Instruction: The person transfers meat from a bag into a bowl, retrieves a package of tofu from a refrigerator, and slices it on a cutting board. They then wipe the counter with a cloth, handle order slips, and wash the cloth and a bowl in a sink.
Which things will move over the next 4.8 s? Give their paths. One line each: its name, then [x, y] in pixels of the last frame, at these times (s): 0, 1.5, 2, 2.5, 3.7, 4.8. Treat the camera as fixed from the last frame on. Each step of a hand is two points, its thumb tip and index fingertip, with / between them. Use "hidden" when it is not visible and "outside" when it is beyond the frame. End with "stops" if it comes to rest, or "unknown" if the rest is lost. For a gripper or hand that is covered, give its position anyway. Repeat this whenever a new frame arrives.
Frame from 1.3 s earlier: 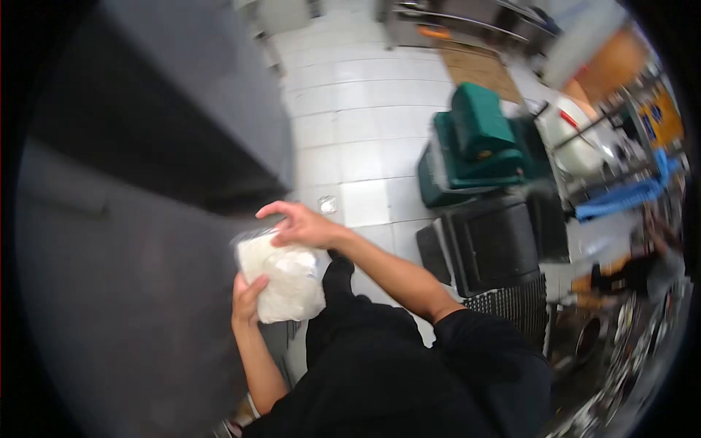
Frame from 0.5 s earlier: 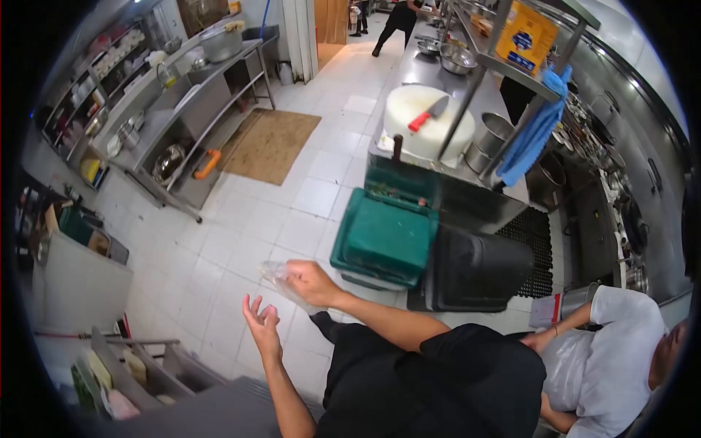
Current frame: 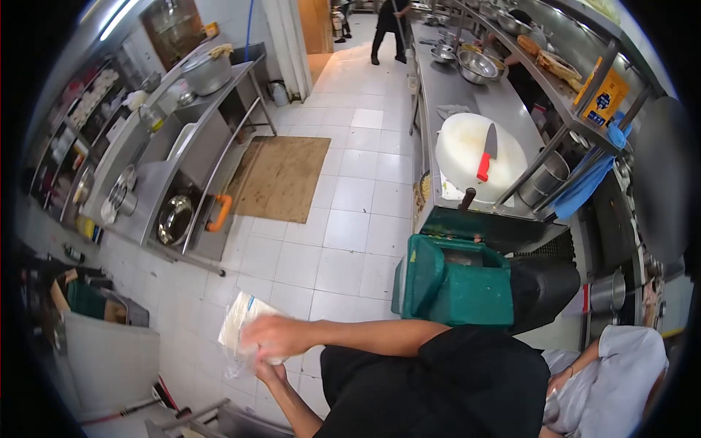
white tofu block: [250, 326] [367, 138] [384, 107] [406, 94] [477, 140] [477, 139]
clear plastic bag: [243, 337] [384, 77] [385, 163] [474, 251] hidden hidden
red-handled kitchen knife: [487, 151] [487, 151] [487, 151] [487, 151] [480, 148] [489, 118]
left hand: [254, 349]/[253, 335] [390, 118]/[402, 122] [397, 101]/[406, 108] [420, 90]/[429, 97] [492, 139]/[499, 145] [512, 142]/[523, 151]
right hand: [262, 354]/[248, 342] [389, 53]/[396, 61] [390, 168]/[402, 161] [472, 248]/[481, 264] [455, 145]/[461, 153] [473, 133]/[477, 135]

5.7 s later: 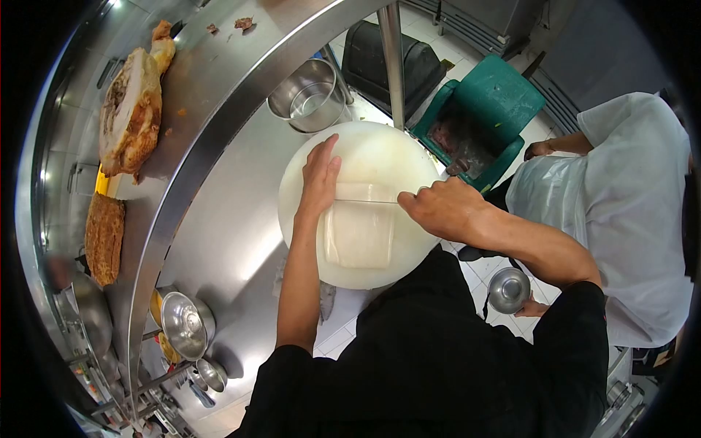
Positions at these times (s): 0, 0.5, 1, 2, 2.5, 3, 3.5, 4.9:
red-handled kitchen knife: [383, 203] [387, 199] [397, 197] [368, 165] [341, 272] stops
left hand: [338, 158]/[336, 137] [345, 159]/[344, 138] [357, 157]/[352, 135] [381, 277]/[363, 268] [339, 397]/[345, 389] [343, 423]/[344, 413] [359, 429]/[361, 427] [278, 385]/[281, 382]
right hand: [426, 211]/[422, 203] [429, 210]/[422, 202] [425, 202]/[425, 193] [414, 175]/[407, 158] [361, 426]/[351, 424] [344, 382]/[346, 379] [284, 380]/[286, 377] [261, 334]/[300, 300]

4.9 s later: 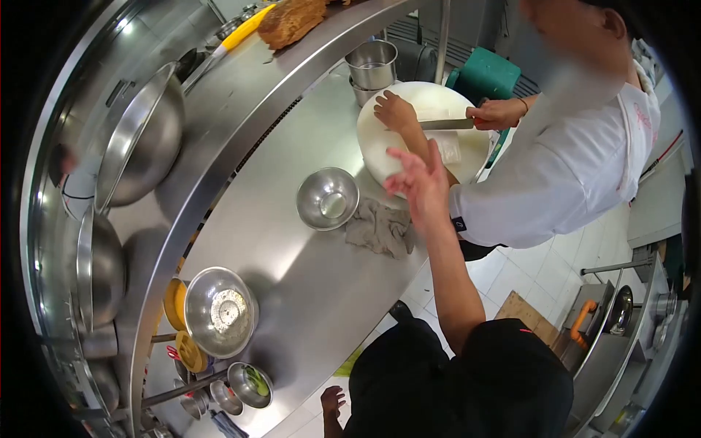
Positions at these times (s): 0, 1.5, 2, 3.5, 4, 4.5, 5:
left hand: [336, 389]/[339, 386] [341, 388]/[343, 385] [340, 386]/[342, 383] [339, 391]/[341, 387] [355, 411]/[357, 408] [371, 437]/[372, 434] outside
right hand: [409, 160]/[431, 141] [316, 315]/[301, 304] [320, 318]/[305, 310] [306, 363]/[298, 358] [309, 386]/[303, 382] outside outside

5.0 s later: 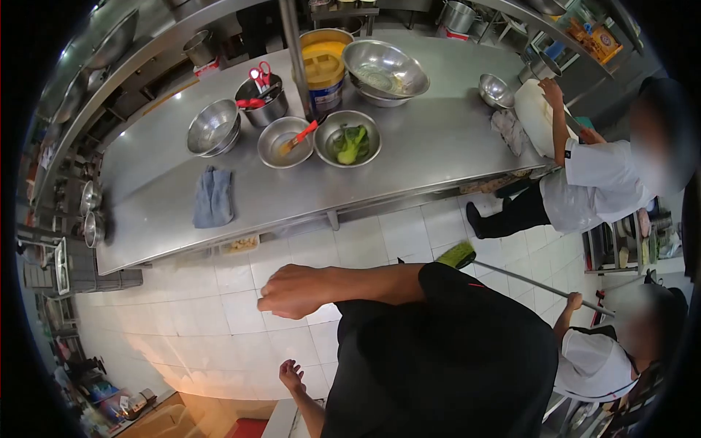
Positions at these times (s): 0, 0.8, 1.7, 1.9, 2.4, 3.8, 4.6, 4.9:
blue cleaning cloth: [214, 197] [214, 197] [214, 197] [214, 197] [214, 197] [214, 197] [214, 197] [181, 184]
left hand: [290, 362]/[290, 361] [274, 395]/[276, 392] [141, 367]/[144, 366] [146, 369]/[148, 368] [131, 345]/[135, 346] [154, 331]/[155, 331] [185, 278]/[187, 278] [176, 294]/[178, 294]
right hand: [281, 310]/[282, 305] [149, 374]/[145, 376] [142, 298]/[145, 300] [169, 300]/[173, 301] [130, 298]/[133, 299] [232, 347]/[234, 347] [176, 247]/[177, 237] [163, 195]/[171, 174]

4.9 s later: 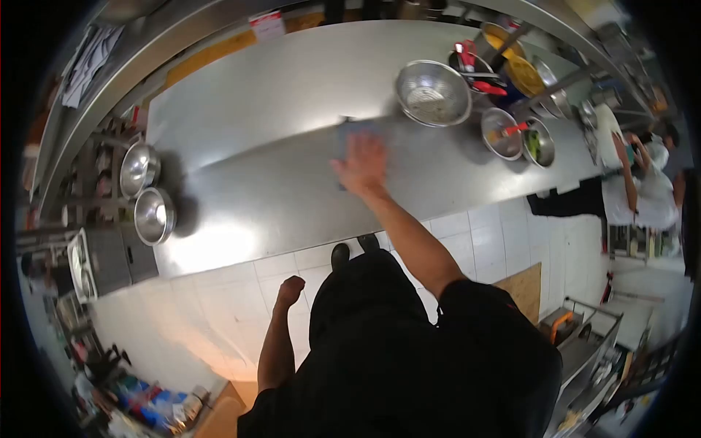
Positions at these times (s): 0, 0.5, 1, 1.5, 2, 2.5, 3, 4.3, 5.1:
blue cleaning cloth: [359, 148] [300, 235] [449, 168] [267, 241] [209, 251] [226, 232] [242, 139] [214, 243] [242, 208]
left hand: [302, 286]/[302, 285] [332, 283]/[333, 282] [347, 305]/[349, 301] [292, 277]/[287, 272] [223, 250]/[210, 239] [243, 229]/[223, 215] [262, 131]/[247, 120] [219, 251]/[214, 240] [247, 196]/[239, 180]
right hand: [336, 161]/[353, 134] [300, 242]/[294, 240] [426, 165]/[456, 159] [263, 236]/[259, 222] [373, 196]/[374, 195] [370, 190]/[377, 189] [382, 186]/[388, 191] [401, 286]/[401, 285] [384, 206]/[393, 198]

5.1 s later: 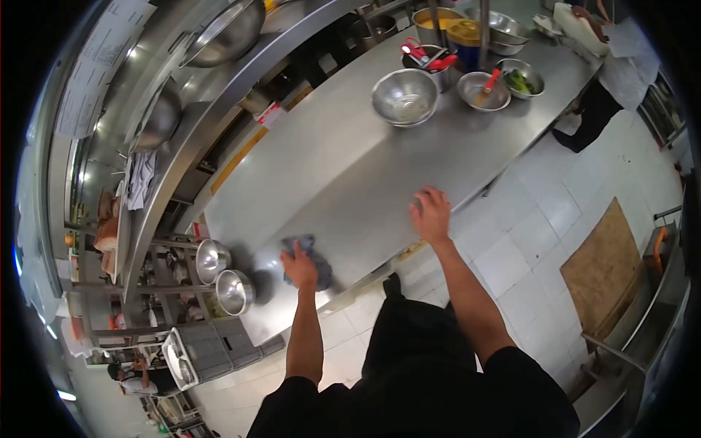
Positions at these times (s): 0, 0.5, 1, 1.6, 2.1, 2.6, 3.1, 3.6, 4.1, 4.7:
blue cleaning cloth: [306, 262] [240, 225] [267, 149] [343, 245] [279, 243] [343, 89] [360, 155] [415, 207] [270, 309] [262, 320]
left hand: [306, 250]/[295, 240] [237, 209]/[228, 217] [270, 134]/[263, 134] [349, 255]/[361, 242] [275, 231]/[266, 225] [351, 77]/[347, 72] [369, 161]/[368, 145] [422, 223]/[435, 214] [280, 312]/[276, 301] [272, 311]/[265, 301]
right hand: [414, 206]/[418, 196] [416, 201]/[416, 193] [416, 203]/[418, 195] [417, 206]/[416, 199] [419, 206]/[419, 198] [422, 203]/[421, 191] [419, 204]/[421, 195] [421, 300]/[416, 303] [351, 316]/[354, 315] [239, 289]/[242, 280]

